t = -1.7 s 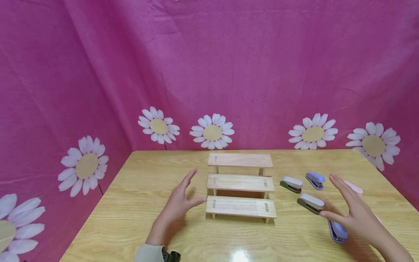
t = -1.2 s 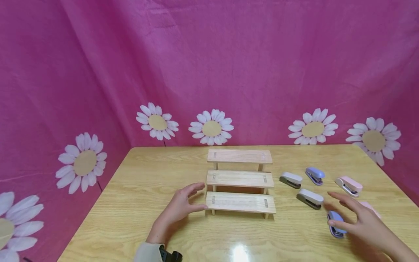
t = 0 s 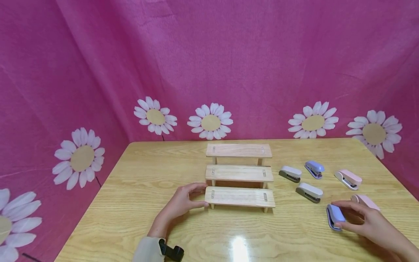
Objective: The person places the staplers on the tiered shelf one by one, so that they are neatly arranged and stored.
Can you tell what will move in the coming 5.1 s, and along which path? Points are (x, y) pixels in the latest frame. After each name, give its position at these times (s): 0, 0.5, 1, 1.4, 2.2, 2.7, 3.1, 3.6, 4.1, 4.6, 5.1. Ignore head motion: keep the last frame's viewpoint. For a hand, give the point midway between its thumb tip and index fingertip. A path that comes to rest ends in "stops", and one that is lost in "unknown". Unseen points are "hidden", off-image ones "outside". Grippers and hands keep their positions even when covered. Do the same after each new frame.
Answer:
purple mini stapler: (335, 217) (335, 215) (329, 207) (321, 202) (306, 184) (297, 174) (288, 167) (271, 159) (256, 155) (244, 151) (233, 149)
right hand: (329, 208) (330, 207) (325, 202) (317, 197) (302, 179) (293, 170) (285, 163) (269, 156) (256, 151) (244, 149) (233, 146)

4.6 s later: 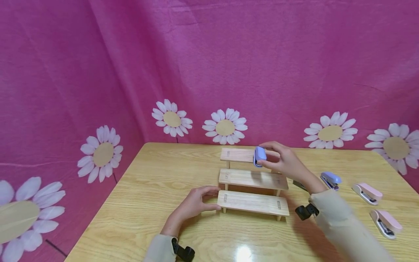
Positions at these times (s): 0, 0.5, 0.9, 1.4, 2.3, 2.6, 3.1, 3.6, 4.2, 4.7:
purple mini stapler: (259, 156) (248, 154) (242, 152) stops
right hand: (259, 154) (248, 151) (242, 150) (239, 149) (238, 148) (240, 148) (255, 148) (282, 151) (321, 162) (349, 179)

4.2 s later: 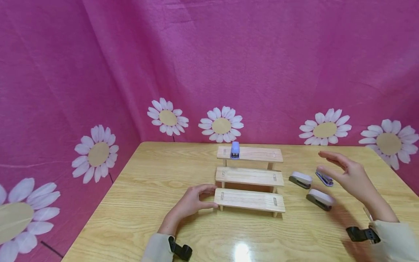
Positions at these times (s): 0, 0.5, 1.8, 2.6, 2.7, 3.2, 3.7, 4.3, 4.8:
pink mini stapler: (379, 218) (379, 218) (378, 217) (375, 216) (374, 213) (361, 203) (343, 188) (325, 173) (307, 161)
right hand: (316, 159) (343, 175) (372, 205) (368, 206) (366, 204) (356, 193) (339, 181) (322, 167) (304, 157)

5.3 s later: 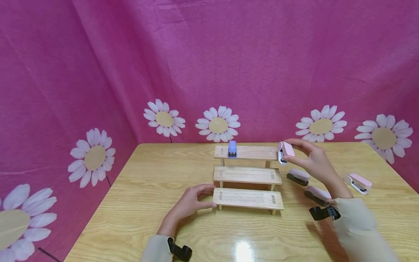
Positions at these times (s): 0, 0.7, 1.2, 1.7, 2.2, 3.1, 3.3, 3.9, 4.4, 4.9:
pink mini stapler: (285, 152) (264, 150) (255, 149) (251, 149) stops
right hand: (284, 149) (263, 146) (254, 145) (250, 145) (248, 145) (247, 144) (250, 144) (271, 148) (295, 162) (305, 178)

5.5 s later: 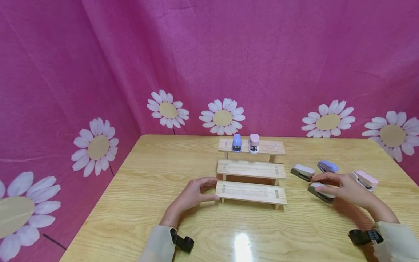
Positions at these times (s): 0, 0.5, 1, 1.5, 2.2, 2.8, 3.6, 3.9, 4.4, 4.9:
white and gray mini stapler: (321, 192) (322, 192) (329, 194) (332, 196) (326, 184) (313, 170) (298, 153) (291, 149) (282, 145) (274, 144)
right hand: (311, 181) (311, 182) (326, 186) (328, 189) (324, 180) (312, 166) (298, 152) (291, 147) (282, 143) (273, 142)

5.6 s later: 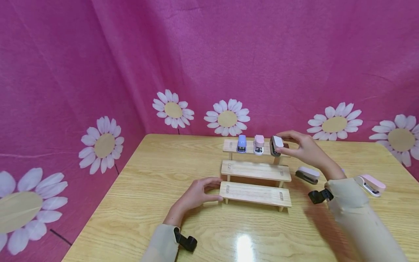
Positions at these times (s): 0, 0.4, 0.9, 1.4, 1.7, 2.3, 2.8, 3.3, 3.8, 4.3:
right hand: (275, 143) (275, 142) (283, 142) (303, 146) (315, 150) (325, 156) (324, 162) (328, 165) stops

